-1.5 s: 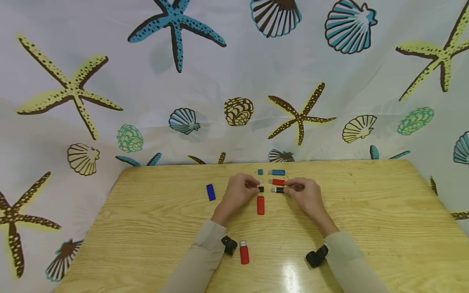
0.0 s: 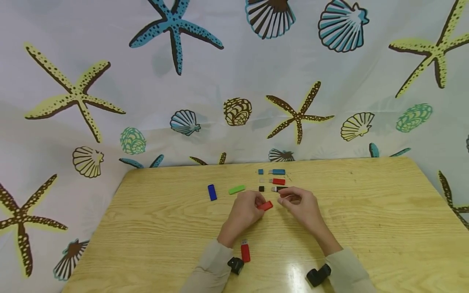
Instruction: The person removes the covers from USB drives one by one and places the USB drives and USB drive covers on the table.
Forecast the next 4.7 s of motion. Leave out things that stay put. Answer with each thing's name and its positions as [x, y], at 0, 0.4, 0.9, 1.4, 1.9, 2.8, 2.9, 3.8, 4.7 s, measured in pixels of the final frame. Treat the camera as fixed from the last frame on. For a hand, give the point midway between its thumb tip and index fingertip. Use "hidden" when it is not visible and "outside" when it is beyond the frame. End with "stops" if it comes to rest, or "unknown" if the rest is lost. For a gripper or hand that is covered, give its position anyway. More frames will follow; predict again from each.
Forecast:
red USB drive: [267, 205] [274, 207] [281, 207] [284, 204] [285, 205] [283, 206] [283, 206] [282, 206] [297, 198]
red USB cap: [260, 208] [266, 209] [272, 210] [274, 204] [275, 205] [273, 206] [273, 206] [273, 206] [256, 198]
left hand: [250, 201] [259, 202] [264, 202] [264, 198] [263, 199] [261, 199] [261, 199] [258, 199] [243, 193]
right hand: [262, 191] [263, 194] [268, 199] [271, 197] [270, 199] [269, 200] [269, 200] [269, 200] [283, 193]

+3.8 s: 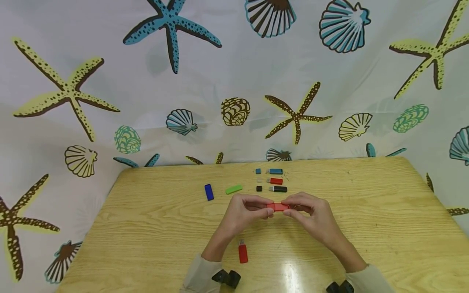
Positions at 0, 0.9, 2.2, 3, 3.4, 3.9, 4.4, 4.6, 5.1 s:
red USB drive: [280, 207] [295, 199] [284, 195] [281, 195] [280, 196] stops
red USB cap: [270, 207] [253, 199] [256, 196] [258, 196] stops
left hand: [256, 200] [240, 193] stops
right hand: [267, 201] [281, 193] [271, 189] stops

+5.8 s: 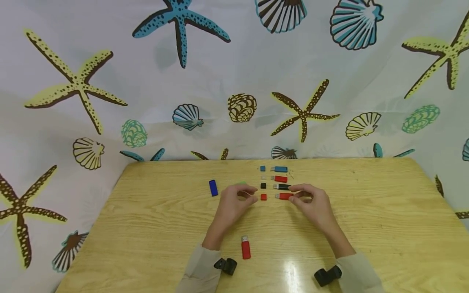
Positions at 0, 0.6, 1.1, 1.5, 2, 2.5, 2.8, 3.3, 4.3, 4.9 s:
dark blue USB drive: [213, 186] [213, 186] [213, 186] [213, 186] [213, 187] [212, 192] [214, 195] [226, 198] [243, 207] [248, 202]
dark blue USB cap: [215, 194] [215, 194] [215, 193] [215, 193] [215, 193] [219, 196] [221, 196] [234, 197] [247, 197] [249, 192]
left hand: [243, 190] [224, 185] [209, 180] [203, 179] [204, 181] [203, 188] [204, 192] [216, 194] [230, 197] [234, 191]
right hand: [272, 189] [271, 192] [263, 196] [255, 197] [247, 198] [235, 198] [231, 196] [228, 192] [234, 192] [238, 193]

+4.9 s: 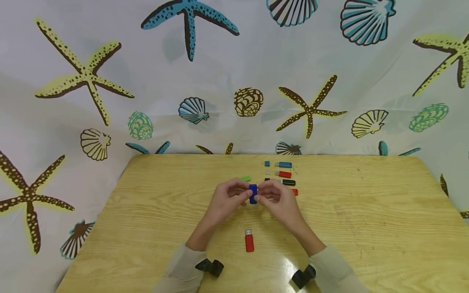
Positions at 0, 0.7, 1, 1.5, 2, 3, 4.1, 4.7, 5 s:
dark blue USB drive: [253, 197] [259, 201] [261, 201] [267, 202] [268, 203] [284, 192] [289, 198] [292, 201] [291, 201]
dark blue USB cap: [253, 187] [251, 195] [253, 199] [256, 202] [258, 201] [242, 194] [261, 198] [265, 200] [266, 201]
left hand: [238, 186] [241, 190] [243, 195] [245, 196] [246, 196] [232, 190] [249, 192] [253, 195] [254, 195]
right hand: [242, 188] [247, 192] [251, 194] [252, 196] [255, 197] [272, 188] [275, 194] stops

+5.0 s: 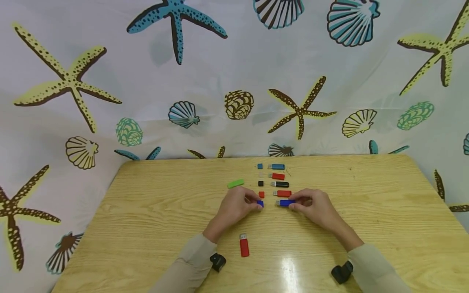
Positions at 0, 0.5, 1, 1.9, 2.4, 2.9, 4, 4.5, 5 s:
green USB drive: [237, 182] [237, 182] [237, 182] [237, 182] [237, 182] hidden [237, 183] [239, 186] [243, 190]
left hand: [247, 198] [249, 199] [249, 199] [248, 199] [246, 196] [234, 185] [222, 181] [221, 184] [224, 188]
right hand: [272, 197] [271, 197] [271, 197] [272, 199] [271, 197] [263, 193] [243, 188] [235, 185] [234, 186]

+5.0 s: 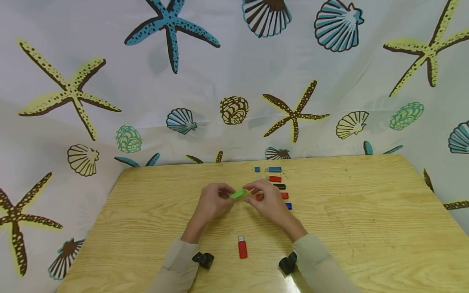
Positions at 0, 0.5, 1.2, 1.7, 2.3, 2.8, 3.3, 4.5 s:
green USB drive: [240, 193] [243, 198] [248, 201] [251, 205] [259, 210] [264, 215] [269, 216] [281, 211]
green USB cap: [232, 196] [235, 201] [239, 203] [241, 206] [249, 210] [255, 214] [258, 215] [255, 213]
left hand: [222, 191] [224, 196] [229, 198] [231, 201] [237, 205] [243, 208] [246, 209] [242, 207]
right hand: [231, 189] [232, 192] [235, 197] [237, 200] [245, 205] [250, 209] [253, 210] [267, 207]

